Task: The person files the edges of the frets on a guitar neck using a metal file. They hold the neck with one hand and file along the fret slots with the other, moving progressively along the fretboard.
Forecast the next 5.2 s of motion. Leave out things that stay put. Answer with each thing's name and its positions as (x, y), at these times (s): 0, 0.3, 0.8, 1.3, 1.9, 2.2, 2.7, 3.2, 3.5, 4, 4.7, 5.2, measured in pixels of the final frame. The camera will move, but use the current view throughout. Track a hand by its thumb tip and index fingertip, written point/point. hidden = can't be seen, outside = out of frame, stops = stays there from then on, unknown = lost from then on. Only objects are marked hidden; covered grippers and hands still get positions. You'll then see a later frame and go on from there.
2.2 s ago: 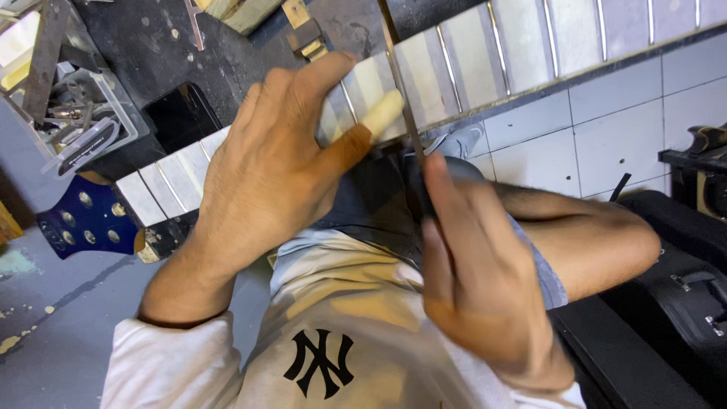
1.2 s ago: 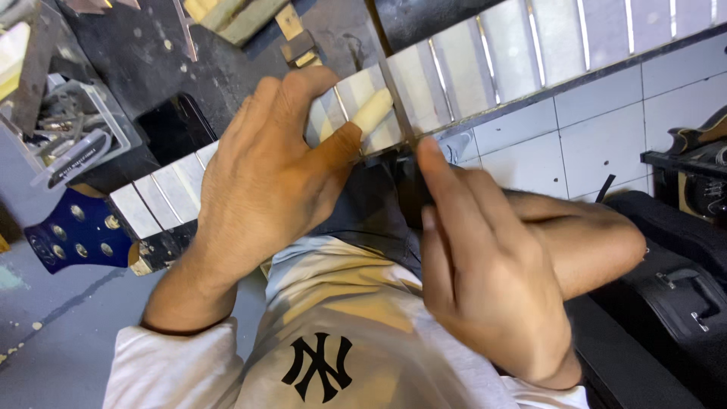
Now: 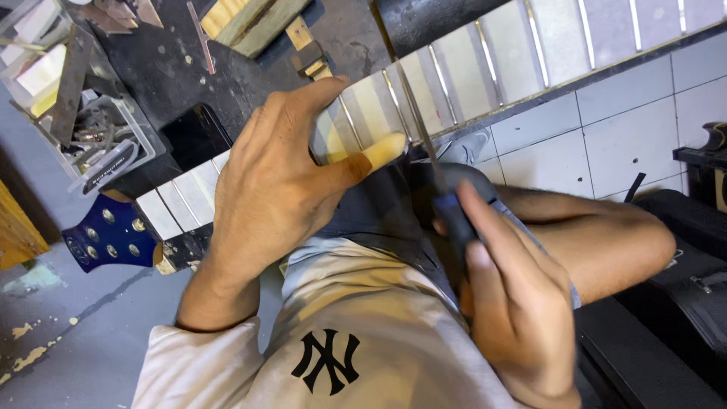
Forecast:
metal file with black and blue handle: (437, 176) (419, 170) (420, 174) (426, 196) (447, 213) (425, 203) (414, 148) (423, 164) (408, 132) (529, 204) (560, 207) (474, 199)
left hand: (360, 153)/(357, 156) (372, 154)/(357, 134) (359, 142)/(354, 170) (369, 149)/(349, 141) (348, 158)/(357, 174) (349, 155)/(352, 160) (348, 158)/(368, 133) (368, 128)/(351, 86) (351, 136)/(360, 119) (339, 151)/(386, 145) (384, 154)/(361, 95) (361, 131)/(443, 122)
right hand: (485, 245)/(467, 190) (452, 244)/(439, 189) (451, 240)/(440, 190) (449, 267)/(441, 224) (462, 276)/(460, 238) (430, 265)/(435, 230) (421, 226)/(425, 164) (436, 272)/(425, 189) (417, 224)/(413, 156) (508, 265)/(550, 232) (528, 275)/(577, 235) (478, 266)/(493, 228)

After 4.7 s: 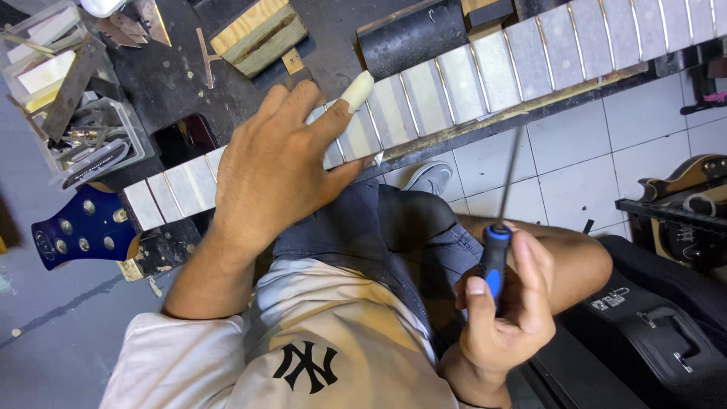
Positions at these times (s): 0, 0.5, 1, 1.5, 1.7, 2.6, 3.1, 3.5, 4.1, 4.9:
metal file with black and blue handle: (502, 214) (432, 204) (429, 169) (435, 217) (428, 194) (412, 138) (424, 190) (426, 180) (425, 175) (423, 173)
left hand: (358, 166)/(340, 112) (338, 141)/(406, 134) (326, 136)/(399, 117) (339, 132)/(407, 119) (327, 146)/(399, 123) (328, 143)/(370, 125) (354, 154)/(372, 140) (344, 148)/(371, 129) (337, 155)/(382, 115) (358, 148)/(364, 131)
right hand: (478, 273)/(516, 237) (436, 266)/(447, 228) (432, 239)/(442, 186) (443, 278)/(438, 241) (426, 267)/(431, 209) (415, 231)/(421, 157) (433, 251)/(439, 209) (430, 248)/(436, 197) (435, 237)/(443, 186) (435, 235)/(439, 189)

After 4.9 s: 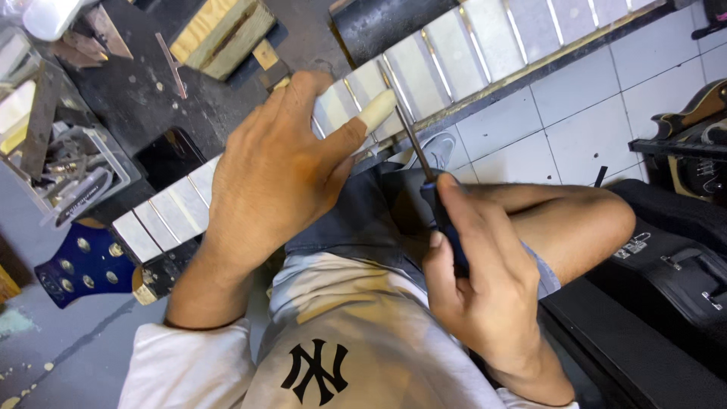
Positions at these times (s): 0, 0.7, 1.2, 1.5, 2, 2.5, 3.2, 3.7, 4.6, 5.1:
metal file with black and blue handle: (425, 167) (420, 161) (439, 188) (417, 139) (406, 107) (439, 185) (472, 170) (502, 184) (373, 224) (364, 225)
left hand: (350, 146)/(354, 127) (352, 150)/(343, 137) (316, 152)/(366, 127) (321, 156)/(361, 125) (327, 153)/(356, 124) (325, 152)/(380, 124) (346, 143)/(360, 139) (359, 151)/(328, 79) (285, 196)/(303, 168) (278, 197)/(310, 165)
right hand: (447, 232)/(445, 183) (442, 231)/(444, 179) (460, 246)/(460, 206) (436, 214)/(436, 154) (425, 183)/(427, 114) (458, 241)/(461, 200) (490, 227)/(501, 177) (511, 247)/(533, 193) (399, 280)/(396, 239) (385, 281)/(377, 252)

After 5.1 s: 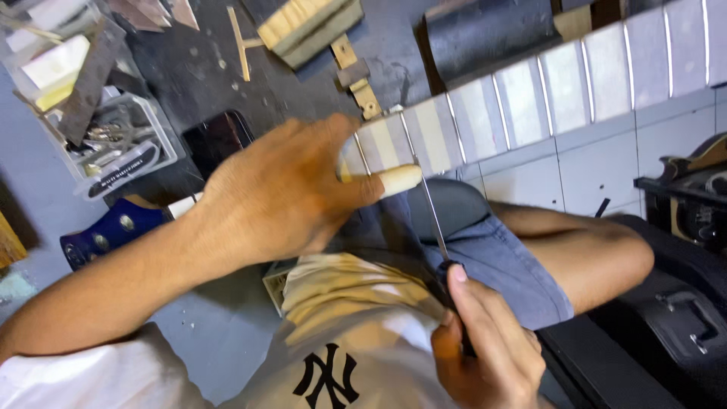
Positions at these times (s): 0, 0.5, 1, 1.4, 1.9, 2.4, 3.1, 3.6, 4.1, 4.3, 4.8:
metal file with black and blue handle: (442, 247) (422, 184) (421, 170) (420, 171) (440, 238) (423, 198) (428, 207) (419, 166) (422, 175) (443, 237) (448, 213)
left hand: (344, 201)/(384, 174) (332, 196)/(371, 178) (335, 198)/(369, 176) (337, 201)/(381, 178) (349, 203)/(379, 179) (361, 194)/(348, 157) (379, 182)/(344, 148) (383, 175)/(344, 146) (357, 195)/(373, 168) (366, 188)/(356, 168) (352, 200)/(370, 179)
right hand: (459, 307)/(454, 276) (435, 258)/(431, 208) (435, 248)/(431, 199) (441, 249)/(434, 192) (458, 299)/(446, 262) (436, 268)/(432, 222) (440, 275)/(434, 228) (433, 244)/(424, 190) (440, 256)/(430, 201) (465, 304)/(455, 266) (469, 281)/(467, 231)

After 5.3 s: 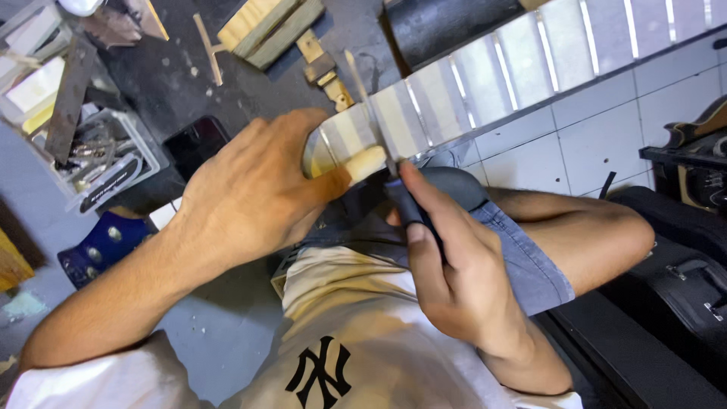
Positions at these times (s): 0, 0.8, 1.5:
metal file with black and blue handle: (386, 157) (395, 175) (417, 236)
left hand: (344, 164)/(326, 144) (346, 199)/(337, 169) (339, 186)/(337, 164)
right hand: (419, 225)/(410, 167) (428, 251)/(419, 194) (445, 301)/(434, 248)

